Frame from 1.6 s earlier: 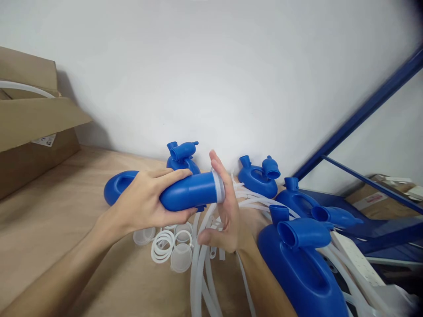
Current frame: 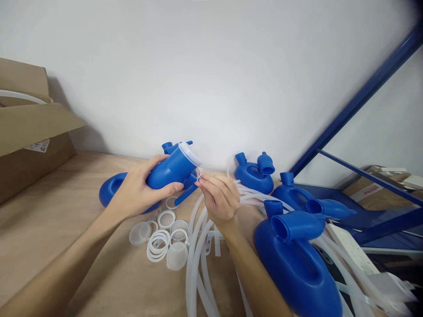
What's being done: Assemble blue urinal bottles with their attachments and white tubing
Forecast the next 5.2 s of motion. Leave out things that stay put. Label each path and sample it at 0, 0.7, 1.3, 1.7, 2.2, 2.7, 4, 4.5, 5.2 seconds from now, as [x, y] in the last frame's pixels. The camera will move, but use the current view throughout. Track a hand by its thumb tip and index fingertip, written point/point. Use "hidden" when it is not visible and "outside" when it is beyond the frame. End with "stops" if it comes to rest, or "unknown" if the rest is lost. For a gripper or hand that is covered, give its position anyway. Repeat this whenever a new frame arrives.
blue urinal funnel attachment with hook: [172, 170] [164, 174] [157, 164] [151, 166] hidden hidden hidden [113, 220] [113, 220]
translucent lid with strap: [190, 154] [191, 159] [184, 150] [184, 149] [185, 151] [180, 145] hidden [126, 223] [126, 223]
white corrugated tube with cap: hidden hidden hidden hidden hidden hidden [204, 229] [207, 221] [236, 224]
left hand: [184, 182]/[173, 161] [183, 188]/[171, 161] [175, 173]/[167, 157] [175, 176]/[162, 154] [175, 176]/[161, 150] [167, 170]/[163, 152] unknown
right hand: [198, 181]/[192, 180] [196, 184]/[191, 185] [190, 184]/[187, 175] [192, 185]/[187, 172] [191, 184]/[181, 173] [195, 183]/[192, 176] [211, 194]/[218, 186] [216, 177]/[221, 160] [200, 183]/[204, 196]

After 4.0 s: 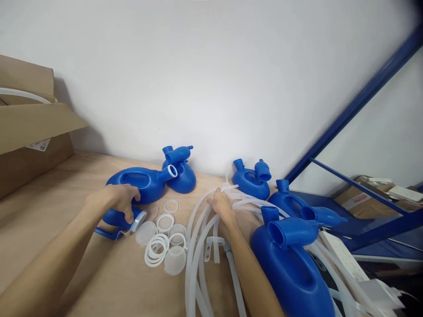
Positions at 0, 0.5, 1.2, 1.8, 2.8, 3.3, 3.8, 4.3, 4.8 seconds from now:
blue urinal bottle: [137, 186] [137, 186] [132, 193] [143, 202] stops
white corrugated tube with cap: [202, 233] [205, 225] [235, 229] [212, 258] [202, 265] [204, 259] [204, 261] [203, 262] [198, 265]
right hand: [209, 199]/[216, 191] [215, 182]/[221, 165] [201, 187]/[204, 200] [166, 203]/[182, 181] [168, 198]/[180, 177] [167, 197]/[179, 178] [168, 197]/[175, 174] [167, 198]/[165, 184] [163, 189]/[166, 186]

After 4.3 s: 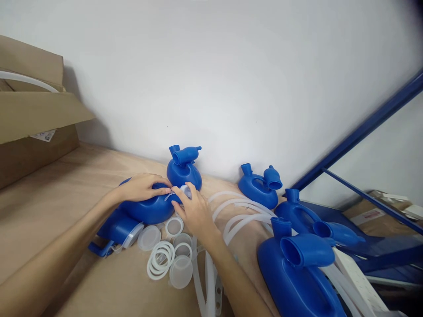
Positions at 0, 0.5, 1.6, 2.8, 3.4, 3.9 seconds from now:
white corrugated tube with cap: [210, 277] [204, 279] [200, 281] [201, 279] [208, 259] [208, 258]
left hand: [171, 190]/[172, 189] [171, 192]/[171, 188] [171, 189]/[169, 194] [172, 190]/[174, 190] [172, 194]/[173, 188] [176, 200]/[173, 185]
right hand: [173, 202]/[172, 187] [170, 192]/[173, 189] [174, 192]/[169, 185] [174, 189]/[174, 190] [175, 198]/[182, 174] [183, 203]/[185, 186]

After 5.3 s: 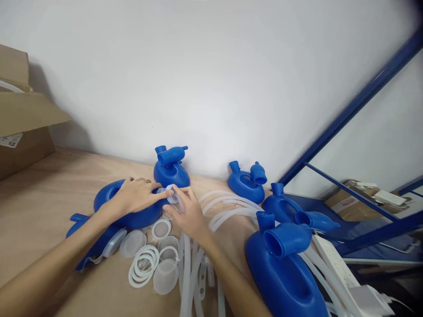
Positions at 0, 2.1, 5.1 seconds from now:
blue urinal bottle: hidden [166, 185] [170, 236]
white corrugated tube with cap: [187, 260] [206, 255] [279, 229]
right hand: [170, 200]/[173, 184] [189, 202]/[180, 175] [172, 224]/[208, 173]

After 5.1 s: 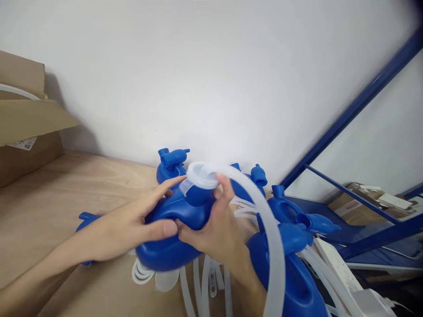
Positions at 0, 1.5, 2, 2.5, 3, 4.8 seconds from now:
blue urinal bottle: [171, 231] [208, 301] [224, 289] [178, 257] [105, 177] [76, 153]
white corrugated tube with cap: [271, 225] [304, 231] [302, 231] [302, 237] [202, 229] [219, 150]
left hand: [176, 218]/[183, 180] [191, 233]/[185, 174] unknown
right hand: [173, 221]/[206, 173] [202, 226]/[211, 180] [205, 218]/[212, 191] [214, 203]/[224, 163] [188, 230]/[173, 206] [215, 167]/[213, 151]

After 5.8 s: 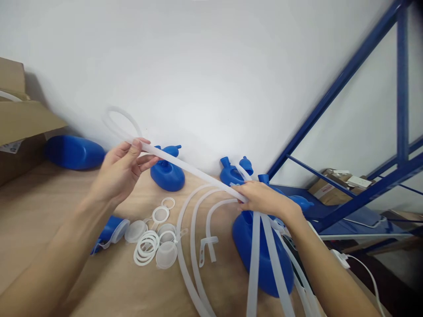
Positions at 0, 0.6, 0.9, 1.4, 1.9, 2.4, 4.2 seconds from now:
white corrugated tube with cap: [195, 172] [184, 158] [184, 158] [183, 155] [211, 123] [179, 213] [136, 304]
blue urinal bottle with funnel on top: [262, 249] [241, 222] [239, 219] stops
left hand: [144, 138]/[149, 144] [71, 122]/[88, 120] [57, 123]/[70, 117] [47, 120]/[62, 117] [122, 145]/[129, 142] [137, 152]/[140, 151] unknown
right hand: [239, 205]/[230, 197] [241, 186]/[244, 180] [247, 185]/[247, 176] [244, 173]/[252, 176] [257, 142]/[256, 144] [229, 141]/[232, 144] [248, 151]/[243, 140]

